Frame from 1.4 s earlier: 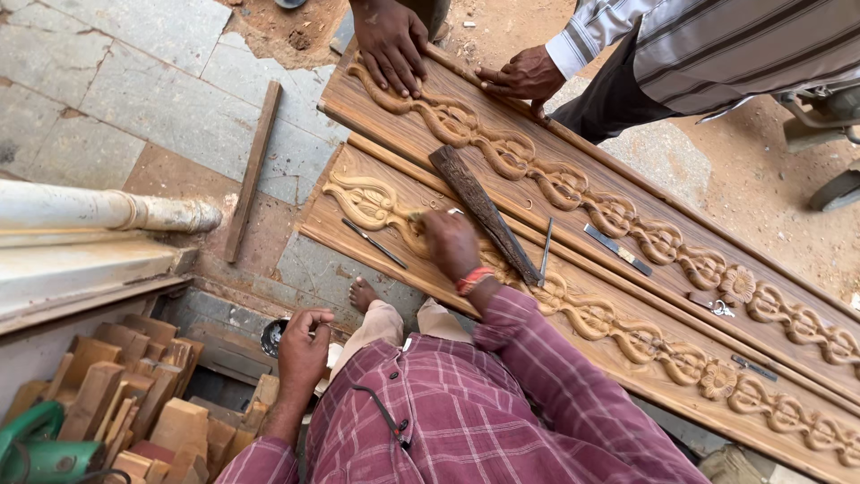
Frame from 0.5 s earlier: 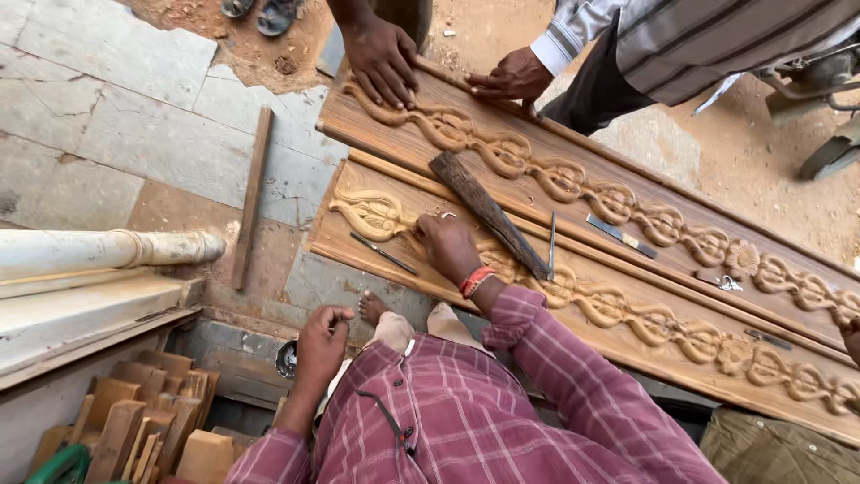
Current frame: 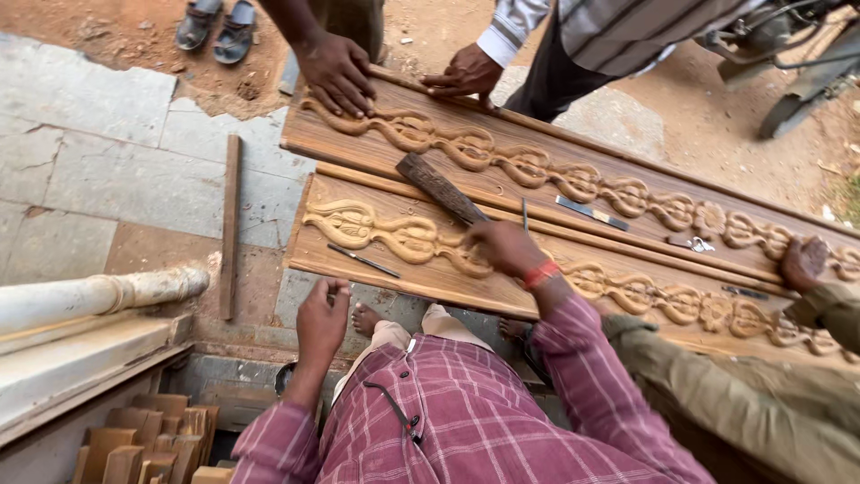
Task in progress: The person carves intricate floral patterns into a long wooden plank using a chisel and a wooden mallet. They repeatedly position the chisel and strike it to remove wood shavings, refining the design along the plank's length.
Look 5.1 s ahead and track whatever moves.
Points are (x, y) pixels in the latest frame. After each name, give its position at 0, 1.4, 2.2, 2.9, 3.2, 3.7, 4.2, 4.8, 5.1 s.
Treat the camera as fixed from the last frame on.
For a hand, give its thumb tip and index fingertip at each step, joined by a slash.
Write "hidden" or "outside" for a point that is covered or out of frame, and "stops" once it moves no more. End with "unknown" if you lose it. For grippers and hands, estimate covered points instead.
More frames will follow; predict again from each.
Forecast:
left hand: (346, 287)/(343, 285) (367, 259)/(371, 276) (350, 281)/(355, 289) (342, 291)/(347, 293) (333, 303)/(336, 303) (332, 310)/(334, 313) (339, 310)/(342, 311) (349, 318)/(351, 318) (345, 333)/(347, 333)
right hand: (477, 250)/(470, 247) (441, 243)/(435, 243) (430, 228)/(423, 218) (406, 228)/(399, 223) (390, 240)/(387, 227) (382, 242)/(382, 231) (430, 226)/(427, 218) (423, 232)/(419, 226) (412, 270)/(422, 266)

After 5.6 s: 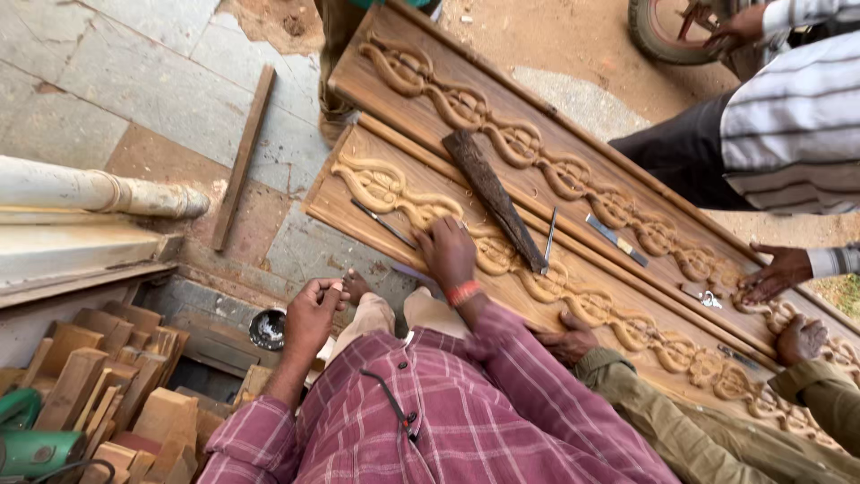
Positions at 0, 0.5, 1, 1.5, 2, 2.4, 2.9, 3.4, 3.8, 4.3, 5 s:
left hand: (338, 286)/(339, 286) (333, 293)/(333, 291) (330, 285)/(332, 287) (324, 292)/(326, 290) (336, 294)/(337, 292) (341, 294)/(340, 293) (329, 299)/(331, 298) (358, 301)/(358, 298) (393, 302)/(391, 300) (387, 319)/(385, 317) (380, 313)/(380, 312)
right hand: (413, 231)/(429, 233) (412, 223)/(426, 221) (410, 225)/(430, 221) (407, 216)/(424, 214) (405, 223)/(423, 220) (407, 210)/(422, 205) (412, 221)/(430, 211) (447, 250)/(455, 236) (459, 217)/(465, 213) (434, 221)/(443, 219) (426, 222)/(434, 213)

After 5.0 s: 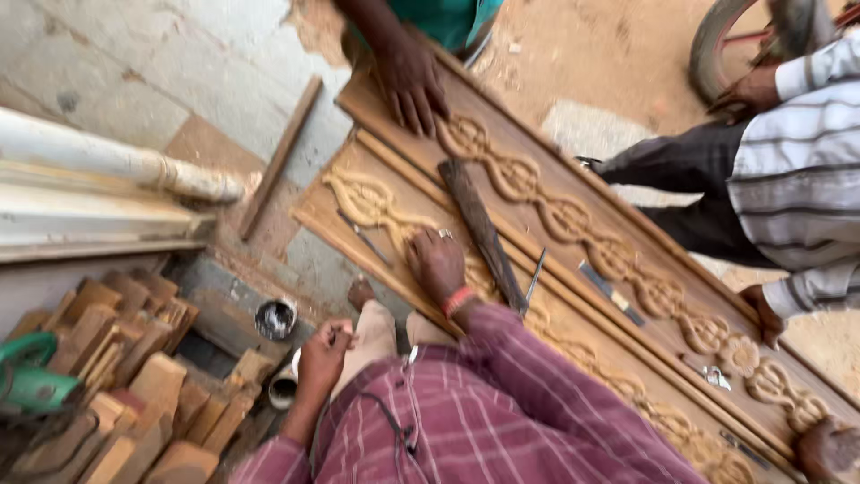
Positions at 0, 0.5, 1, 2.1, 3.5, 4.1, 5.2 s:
left hand: (348, 325)/(350, 324) (347, 327)/(348, 324) (336, 323)/(337, 320) (335, 321)/(338, 316) (377, 247)/(369, 255) (361, 234)/(360, 250) (452, 227)/(447, 248)
right hand: (405, 243)/(413, 235) (397, 231)/(407, 230) (423, 243)/(432, 239) (428, 232)/(435, 228) (580, 334)/(586, 327) (612, 364)/(621, 363) (524, 356)/(502, 359)

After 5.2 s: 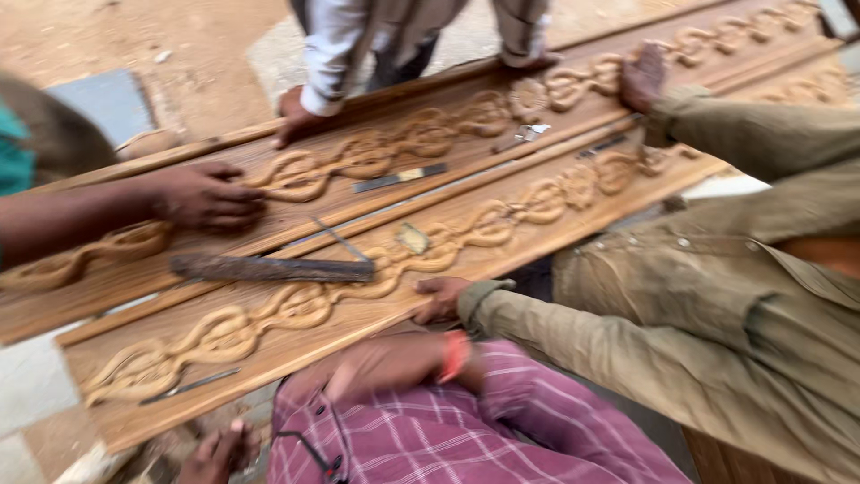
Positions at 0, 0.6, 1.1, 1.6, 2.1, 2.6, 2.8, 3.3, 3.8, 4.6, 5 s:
left hand: (224, 301)/(251, 312) (198, 158)/(228, 193) (173, 187)/(204, 211) unknown
right hand: (412, 286)/(404, 305) (498, 249)/(469, 236) (731, 404)/(774, 381) outside (357, 296)/(365, 282) (260, 339)/(261, 334) (252, 342)/(255, 339) (255, 343)/(255, 339) (260, 343)/(258, 340) (258, 340)/(259, 337) (249, 331)/(251, 326)

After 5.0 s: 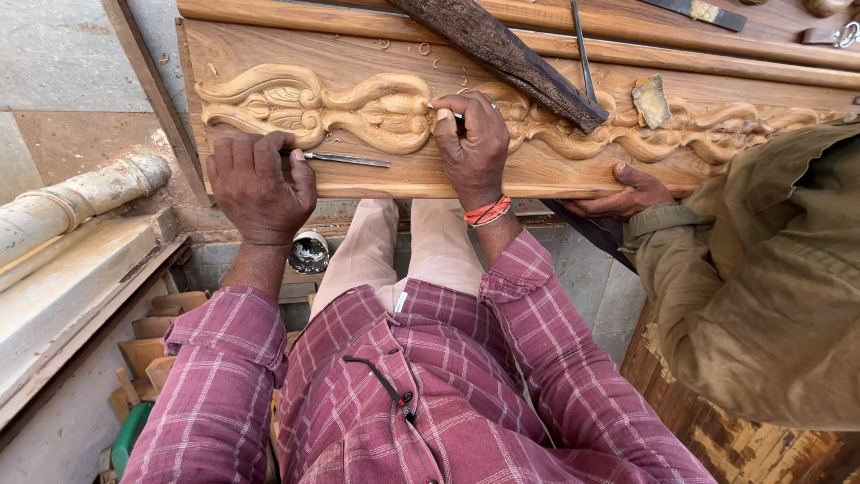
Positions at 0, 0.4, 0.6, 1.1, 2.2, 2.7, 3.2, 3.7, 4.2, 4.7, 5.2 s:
short white pencil: (447, 112) (447, 112) (447, 116) (445, 114) (445, 108) (468, 145) (488, 178) (445, 210) (457, 176) (533, 142) (684, 108)
left hand: (295, 151)/(285, 139) (296, 152)/(285, 139) (295, 152)/(285, 140) (295, 151)/(285, 140) (294, 152)/(284, 139) (296, 150)/(284, 142) (296, 154)/(281, 138) (293, 171)/(276, 155) (306, 199)/(297, 189) (325, 187)/(328, 161) (325, 175)/(332, 151)
right hand: (440, 111)/(441, 106) (442, 112)/(440, 107) (441, 112)/(439, 110) (440, 113)/(437, 110) (441, 109)/(439, 105) (507, 135)/(506, 117) (498, 180)/(478, 179) (447, 216)/(439, 210) (460, 183)/(445, 174) (528, 165)/(537, 135) (675, 120)/(684, 128)

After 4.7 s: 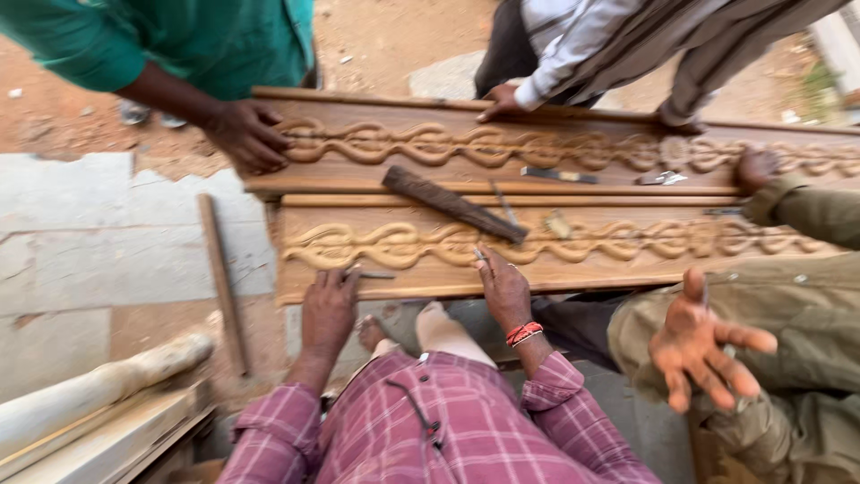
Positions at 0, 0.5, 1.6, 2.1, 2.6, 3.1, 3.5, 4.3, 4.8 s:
dark wooden mallet stick: (454, 204) (454, 204) (429, 188) (436, 173) (474, 211) (476, 225) (493, 220) (496, 268) (495, 272)
thin metal chisel: (363, 274) (363, 274) (326, 333) (388, 273) (384, 290) (363, 303) (464, 234) (431, 253) (430, 255)
short white pencil: (480, 255) (575, 230) (563, 218) stops
left hand: (347, 292)/(350, 275) (348, 283)/(353, 267) (336, 322)/(338, 322) (394, 273)/(368, 271) (382, 283)/(375, 275) (371, 289)/(373, 281) (475, 227)/(469, 227) (447, 252)/(443, 251) (446, 252)/(442, 252)
right hand: (479, 267)/(481, 250) (571, 237)/(579, 241) (450, 221)/(459, 206) (468, 210)/(469, 198) (483, 240)/(480, 225) (483, 243)/(485, 237) (499, 238)/(500, 239) (487, 295)/(492, 291) (480, 301)/(489, 296)

